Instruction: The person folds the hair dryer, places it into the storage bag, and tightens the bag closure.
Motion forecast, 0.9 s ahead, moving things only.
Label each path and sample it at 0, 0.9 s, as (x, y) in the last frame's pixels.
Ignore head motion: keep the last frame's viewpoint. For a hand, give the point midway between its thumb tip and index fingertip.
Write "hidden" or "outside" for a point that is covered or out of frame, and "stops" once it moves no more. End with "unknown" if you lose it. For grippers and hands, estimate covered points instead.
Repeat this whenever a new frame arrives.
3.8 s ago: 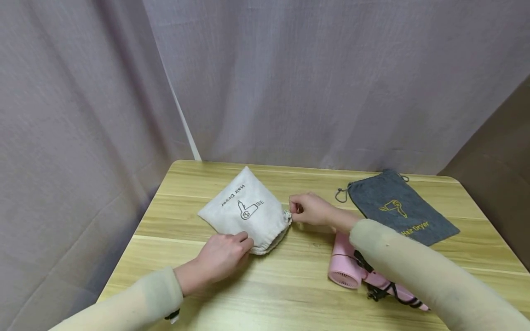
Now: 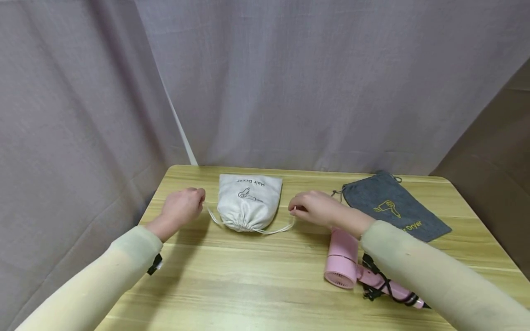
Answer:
left hand: (208, 203) (229, 203)
right hand: (300, 211) (324, 215)

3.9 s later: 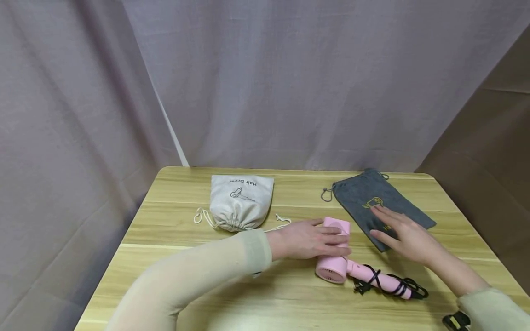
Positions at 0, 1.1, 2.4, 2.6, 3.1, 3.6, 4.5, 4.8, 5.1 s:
pink hair dryer with black cord: (338, 257) (329, 270) (326, 272) (322, 268) (311, 251) (312, 248) stops
left hand: (345, 250) (334, 278) (332, 276) (329, 274) (322, 256) (321, 252) stops
right hand: (378, 221) (373, 219) (367, 216) (367, 215) (363, 213) (359, 211) (344, 204) (339, 201) (334, 198)

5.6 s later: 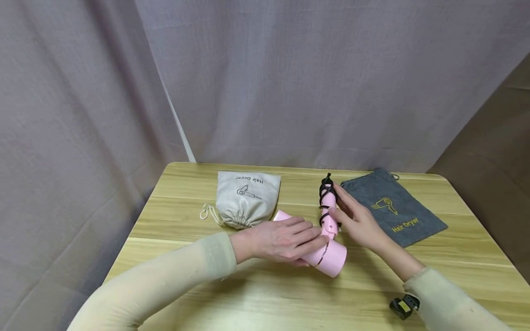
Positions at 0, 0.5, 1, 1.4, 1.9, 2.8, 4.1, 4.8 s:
pink hair dryer with black cord: (316, 243) (319, 248) (320, 250) (318, 247) (316, 245) (305, 244) (305, 257) (304, 255)
left hand: (327, 249) (331, 255) (331, 259) (328, 256) (326, 254) (318, 255) (320, 266) (313, 263)
right hand: (340, 196) (331, 198) (327, 201) (322, 200) (309, 206) (323, 198) (354, 203) (356, 207)

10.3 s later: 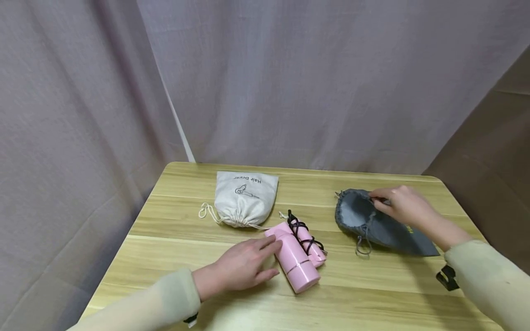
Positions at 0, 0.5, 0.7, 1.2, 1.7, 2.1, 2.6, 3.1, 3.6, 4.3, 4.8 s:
pink hair dryer with black cord: (296, 253) (297, 247) (297, 243) (297, 240) (296, 238) (292, 237) stops
dark gray drawstring bag: (383, 223) (372, 222) (371, 223) (368, 224) stops
left hand: (288, 254) (293, 245) (294, 239) (305, 239) (306, 243) (297, 243) (294, 249) (290, 242) (289, 242) (288, 239) (291, 233)
right hand: (377, 200) (374, 204) (372, 204) (371, 208) (370, 210) (373, 210) (370, 211) (367, 212) stops

